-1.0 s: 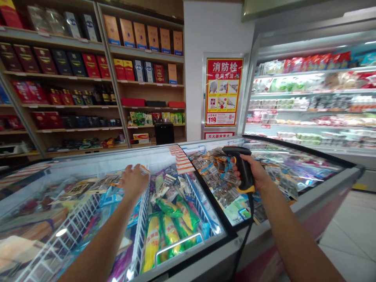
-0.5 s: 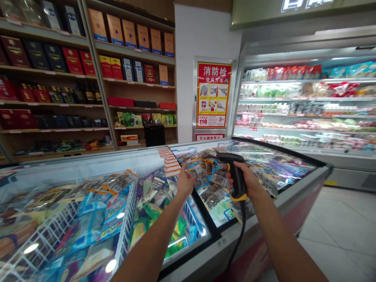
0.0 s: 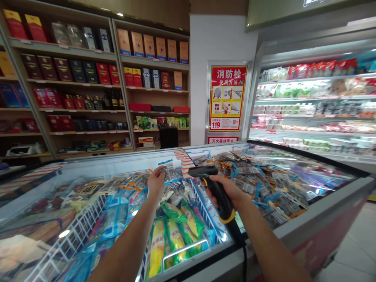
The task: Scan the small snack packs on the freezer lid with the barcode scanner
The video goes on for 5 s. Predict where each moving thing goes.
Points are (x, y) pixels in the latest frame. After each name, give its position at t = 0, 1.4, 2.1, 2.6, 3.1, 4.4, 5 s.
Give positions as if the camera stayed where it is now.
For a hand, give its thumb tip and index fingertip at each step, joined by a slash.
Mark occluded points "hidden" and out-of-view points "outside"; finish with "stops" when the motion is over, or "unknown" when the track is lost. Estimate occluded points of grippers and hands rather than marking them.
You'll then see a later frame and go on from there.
black and yellow barcode scanner: (216, 192) (245, 179) (260, 182) (215, 194) (213, 194) (209, 192) (237, 177)
blue-edged snack pack: (167, 171) (133, 185) (133, 185) (133, 185) (133, 185) (133, 185) hidden
small clear snack pack: hidden hidden (207, 173) (169, 170) (163, 170) (160, 172) (143, 176)
left hand: (165, 173)/(164, 166) (167, 175)/(167, 169) (203, 181)/(200, 167) (169, 178)/(165, 166) (164, 178)/(158, 167) (161, 181)/(160, 172) (147, 181)/(145, 171)
right hand: (210, 177)/(204, 184) (240, 167)/(234, 171) (256, 170)/(250, 174) (210, 179)/(205, 187) (206, 179)/(201, 188) (203, 178)/(197, 186) (234, 165)/(228, 171)

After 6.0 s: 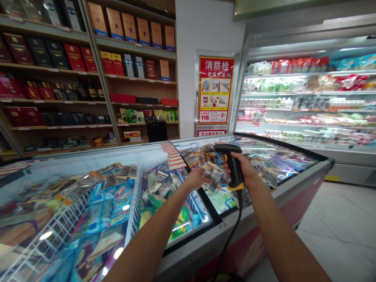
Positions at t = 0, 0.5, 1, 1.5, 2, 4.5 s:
black and yellow barcode scanner: (233, 165) (193, 181) (188, 186) (211, 171) (240, 168) (194, 178)
orange-edged snack pack: (213, 173) (171, 169) (135, 165) (122, 174) (125, 181) (125, 181)
right hand: (231, 154)/(225, 158) (188, 168)/(183, 175) (182, 173)/(178, 181) (206, 159)/(202, 166) (237, 157)/(232, 163) (189, 165)/(184, 173)

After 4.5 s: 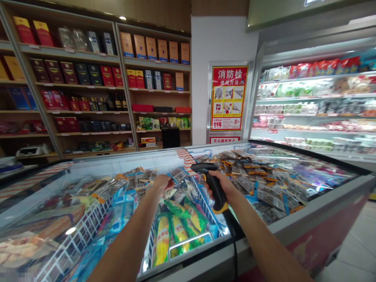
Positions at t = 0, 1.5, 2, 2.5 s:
black and yellow barcode scanner: (214, 185) (205, 186) (205, 185) (235, 170)
blue-edged snack pack: (170, 186) (167, 162) (165, 161) (140, 175)
left hand: (169, 172)/(170, 175) (165, 172)/(162, 171) (162, 172)/(160, 170) (142, 171)/(135, 168)
right hand: (209, 172)/(204, 179) (201, 172)/(196, 179) (202, 172)/(196, 178) (232, 160)/(228, 165)

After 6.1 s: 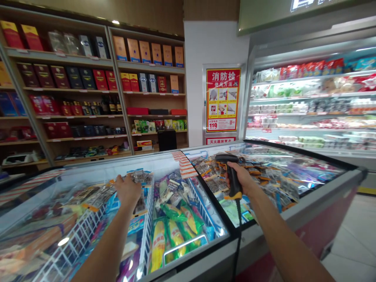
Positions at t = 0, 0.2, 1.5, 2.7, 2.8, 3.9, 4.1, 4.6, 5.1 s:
black and yellow barcode scanner: (232, 175) (242, 176) (193, 191) (203, 183) (210, 179) (235, 171) (236, 171) (222, 178) (203, 184)
clear snack pack with orange trim: hidden hidden (162, 173) (139, 173) (136, 177) (142, 181) (142, 181) hidden hidden
orange-edged snack pack: hidden hidden hidden hidden hidden (203, 167) (209, 169) (177, 173) (165, 187)
left hand: (137, 183)/(134, 176) (173, 178)/(171, 169) (154, 181)/(151, 173) (131, 183)/(127, 178) (129, 184)/(125, 178) (202, 175)/(199, 167) (205, 171)/(203, 168) (166, 168)/(169, 169) (159, 188)/(158, 183)
right hand: (228, 163)/(227, 169) (238, 165)/(236, 171) (187, 176)/(184, 185) (198, 170)/(195, 178) (205, 167)/(203, 174) (232, 162)/(229, 166) (233, 161)/(229, 165) (218, 165)/(216, 172) (199, 172)/(196, 179)

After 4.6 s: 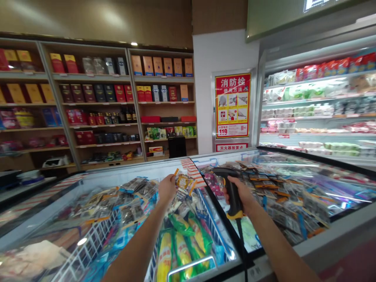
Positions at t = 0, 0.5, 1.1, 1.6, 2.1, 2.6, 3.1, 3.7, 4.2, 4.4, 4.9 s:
black and yellow barcode scanner: (232, 191) (211, 197) (198, 208) (206, 203) (257, 189) (273, 194) (235, 197) (204, 216) (216, 203) (241, 193) (271, 195)
orange-edged snack pack: (185, 183) (172, 197) (158, 182) (151, 182) (136, 210) hidden hidden hidden hidden hidden hidden
orange-edged snack pack: hidden hidden hidden hidden hidden (244, 200) (196, 186) (164, 184) (157, 187) (157, 191) (153, 190)
left hand: (174, 177)/(177, 178) (167, 198)/(166, 192) (159, 189)/(155, 186) (149, 189)/(146, 182) (162, 187)/(158, 176) (244, 210)/(234, 191) (190, 187)/(191, 179) (158, 186)/(156, 180) (150, 187)/(153, 182) (158, 183)/(158, 176) (241, 220)/(237, 205)
right hand: (227, 177)/(225, 184) (206, 183)/(204, 191) (191, 192)/(187, 201) (201, 187)/(198, 195) (251, 176)/(249, 183) (266, 179)/(263, 185) (229, 182)/(226, 190) (196, 200)/(195, 208) (210, 188)/(207, 196) (234, 178)/(232, 189) (265, 181)/(260, 187)

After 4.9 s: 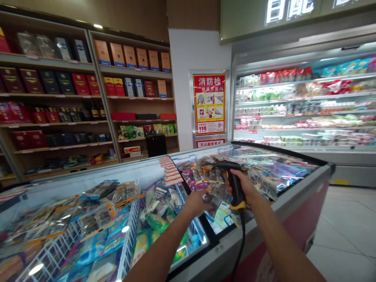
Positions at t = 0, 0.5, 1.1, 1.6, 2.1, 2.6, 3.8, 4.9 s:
black and yellow barcode scanner: (235, 183) (196, 190) (177, 206) (190, 194) (228, 179) (233, 182) (184, 194) (202, 184)
blue-edged snack pack: (211, 200) (155, 187) (136, 183) (130, 190) (129, 192) hidden hidden hidden
orange-edged snack pack: hidden hidden hidden hidden (213, 200) (214, 195) (135, 195) hidden
left hand: (212, 209)/(210, 196) (153, 188)/(154, 185) (136, 186)/(131, 182) (128, 190)/(129, 183) (130, 184)/(130, 177) (209, 200)/(207, 190) (133, 179)/(133, 181) (137, 185)/(136, 177)
right hand: (230, 171)/(227, 177) (192, 176)/(189, 184) (170, 191)/(167, 200) (185, 181)/(181, 189) (224, 168)/(221, 174) (229, 171)/(227, 177) (178, 181)/(175, 190) (197, 172)/(196, 179)

